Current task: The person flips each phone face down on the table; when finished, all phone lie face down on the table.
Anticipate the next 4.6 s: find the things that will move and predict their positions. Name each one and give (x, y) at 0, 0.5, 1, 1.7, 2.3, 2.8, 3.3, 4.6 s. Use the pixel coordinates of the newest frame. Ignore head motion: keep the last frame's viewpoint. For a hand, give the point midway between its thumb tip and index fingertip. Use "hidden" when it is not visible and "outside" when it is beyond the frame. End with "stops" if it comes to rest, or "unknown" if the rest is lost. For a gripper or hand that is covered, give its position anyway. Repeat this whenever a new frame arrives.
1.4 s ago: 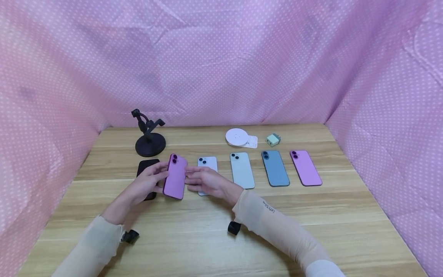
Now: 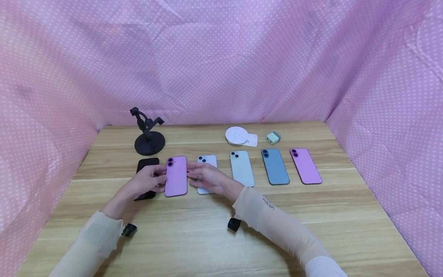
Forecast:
left hand: (164, 174) (151, 165) (136, 171) (135, 171) (141, 171) (142, 167) (139, 166) (125, 176)
right hand: (184, 169) (180, 165) (156, 171) (152, 174) (152, 169) (148, 170) (145, 175) (146, 177)

